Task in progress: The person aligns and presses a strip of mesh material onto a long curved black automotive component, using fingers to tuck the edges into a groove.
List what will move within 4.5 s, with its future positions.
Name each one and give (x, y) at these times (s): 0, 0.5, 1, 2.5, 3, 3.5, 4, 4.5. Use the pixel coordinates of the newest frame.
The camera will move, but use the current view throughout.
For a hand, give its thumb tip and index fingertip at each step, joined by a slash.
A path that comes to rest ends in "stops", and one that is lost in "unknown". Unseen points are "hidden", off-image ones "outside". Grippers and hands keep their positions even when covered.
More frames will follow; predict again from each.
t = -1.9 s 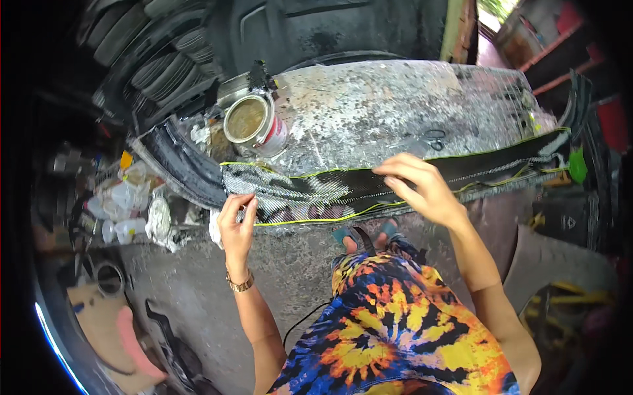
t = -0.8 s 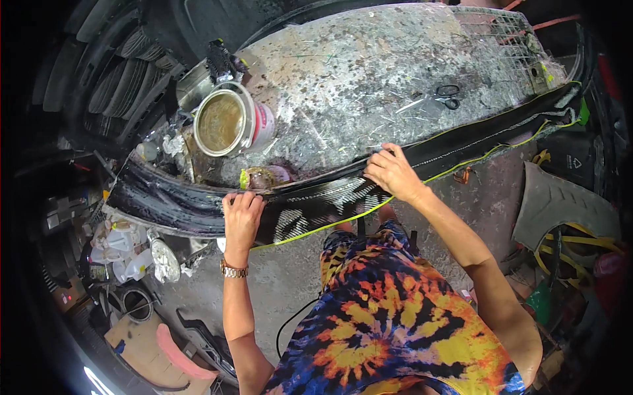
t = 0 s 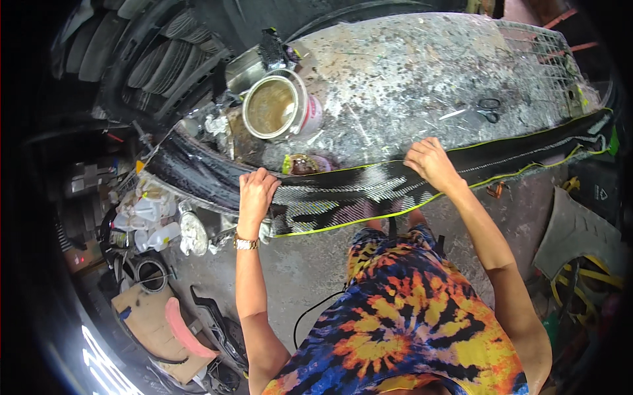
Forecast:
black carbon-fiber mesh strip with yellow edges: (420, 179) (416, 180) (420, 190) (447, 175) (446, 173) (445, 169) (452, 168) (447, 168)
left hand: (279, 182)/(274, 183) (266, 176)/(262, 176) (252, 185)/(247, 186) (365, 197)/(366, 192) (350, 210)/(354, 199) (339, 217)/(346, 200) (410, 210)/(416, 188) (405, 211)/(409, 187)
right hand: (406, 164)/(411, 161) (408, 162)/(413, 159) (418, 190)/(417, 174) (419, 180)/(418, 175) (423, 185)/(421, 181) (431, 193)/(426, 182) (435, 199)/(434, 184) (423, 195)/(418, 183)

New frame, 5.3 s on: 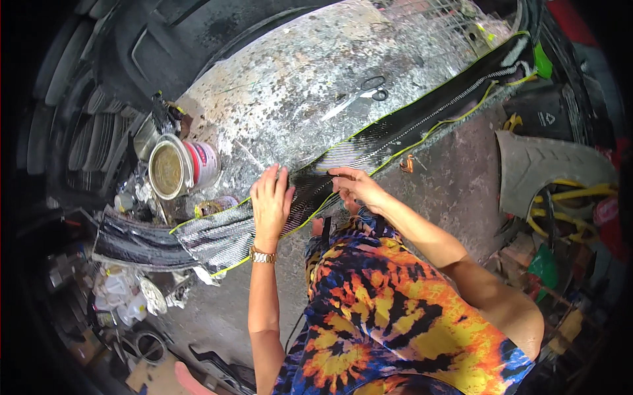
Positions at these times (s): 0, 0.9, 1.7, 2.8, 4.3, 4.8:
black carbon-fiber mesh strip with yellow edges: (346, 158) (338, 164) (338, 163) (360, 161) (338, 133) (336, 136)
left hand: (293, 189)/(287, 171) (291, 174)/(282, 168) (292, 203)/(299, 187) (301, 214)/(312, 179) (273, 163)/(290, 149) (285, 164)/(306, 149)
right hand: (334, 181)/(330, 173) (293, 179)/(314, 167) (327, 214)/(334, 200) (305, 205)/(303, 219) (370, 268)/(344, 259) (362, 293)/(342, 283)

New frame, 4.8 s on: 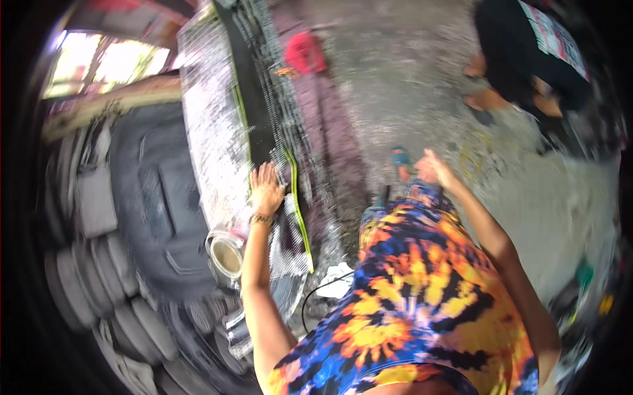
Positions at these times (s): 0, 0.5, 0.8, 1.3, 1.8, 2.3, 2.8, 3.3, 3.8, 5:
black carbon-fiber mesh strip with yellow edges: (262, 138) (261, 146) (260, 145) (260, 148) (266, 160) (269, 148) (274, 142) (271, 143) (275, 140) (310, 135)
left hand: (279, 185)/(272, 164) (279, 196)/(274, 176) (276, 203)/(273, 183) (277, 219)/(276, 199) (320, 240)/(308, 220) (317, 206)/(299, 192) (320, 205)/(301, 187) (304, 223)/(278, 204) (307, 222)/(290, 212) (332, 199)/(332, 214)
right hand: (427, 148)/(414, 167) (438, 142)/(427, 162) (429, 129)/(421, 151) (379, 103)/(383, 127) (314, 169)/(315, 163) (307, 167)/(286, 167) (314, 163)/(302, 171) (298, 169)/(296, 171) (296, 171)/(296, 169) (330, 182)/(328, 165)

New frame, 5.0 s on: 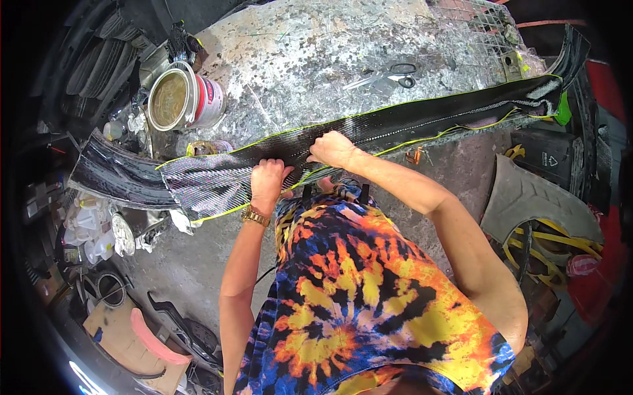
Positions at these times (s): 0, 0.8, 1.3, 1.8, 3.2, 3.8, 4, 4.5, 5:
black carbon-fiber mesh strip with yellow edges: (351, 137) (345, 140) (350, 139) (351, 144) (347, 146) (348, 146) (350, 150) stops
left hand: (293, 168)/(278, 171) (295, 185)/(298, 164) (289, 145)/(288, 129) (290, 154)/(288, 141) (277, 191)/(280, 179) (270, 158)/(267, 140) (268, 156)/(268, 147) (292, 196)/(297, 178) (283, 185)/(281, 166)
right hand: (309, 163)/(323, 155) (308, 165)/(316, 157) (311, 138)/(310, 128) (314, 145)/(314, 136) (320, 177)/(315, 170) (304, 146)/(302, 131) (303, 151)/(304, 142) (322, 186)/(315, 173) (316, 187)/(311, 172)

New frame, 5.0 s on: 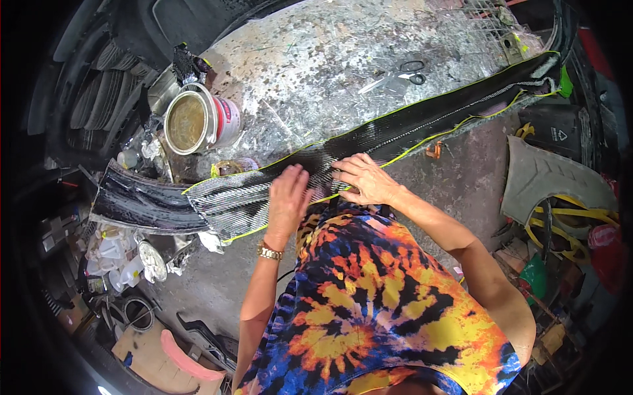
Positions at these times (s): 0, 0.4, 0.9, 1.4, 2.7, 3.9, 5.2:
black carbon-fiber mesh strip with yellow edges: (368, 148) (368, 148) (369, 152) (373, 146) (380, 142) (375, 145) (383, 141)
left hand: (309, 191)/(305, 171) (280, 174)/(279, 168) (286, 189)/(285, 185) (310, 202)/(308, 184) (299, 165)/(293, 153) (308, 151)/(302, 152) (310, 153)/(303, 151)
right hand: (342, 188)/(336, 174) (310, 159)/(310, 152) (322, 172)/(327, 170) (324, 161)/(326, 156) (329, 158)/(334, 153) (346, 194)/(339, 185) (348, 135)/(350, 129)

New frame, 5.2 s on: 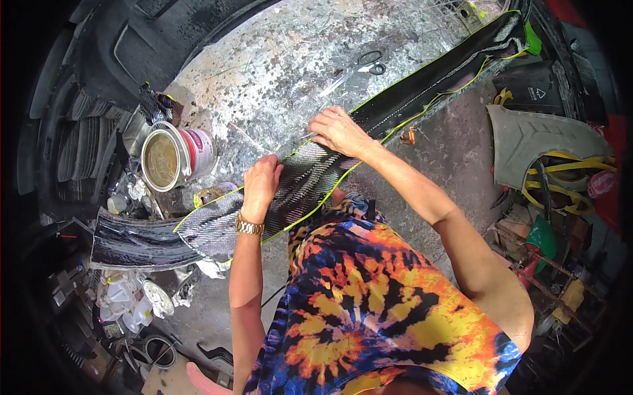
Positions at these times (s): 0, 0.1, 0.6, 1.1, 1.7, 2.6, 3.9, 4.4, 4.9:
black carbon-fiber mesh strip with yellow edges: (351, 139) (350, 140) (345, 144) (345, 143) (344, 145) (347, 143) (350, 141) (346, 146) (342, 152)
left hand: (281, 166)/(274, 166) (282, 166)/(275, 165) (282, 166)/(276, 165) (281, 165)/(277, 164) (278, 169)/(273, 168) (289, 163)/(280, 159) (300, 156)/(292, 146) (287, 160)/(272, 156) (303, 163)/(281, 148)
right hand: (315, 141)/(315, 135) (315, 152)/(313, 144) (311, 200)/(301, 182) (307, 200)/(299, 183) (309, 199)/(300, 183) (309, 156)/(301, 143) (305, 153)/(304, 142) (305, 156)/(303, 146) (323, 153)/(318, 161)

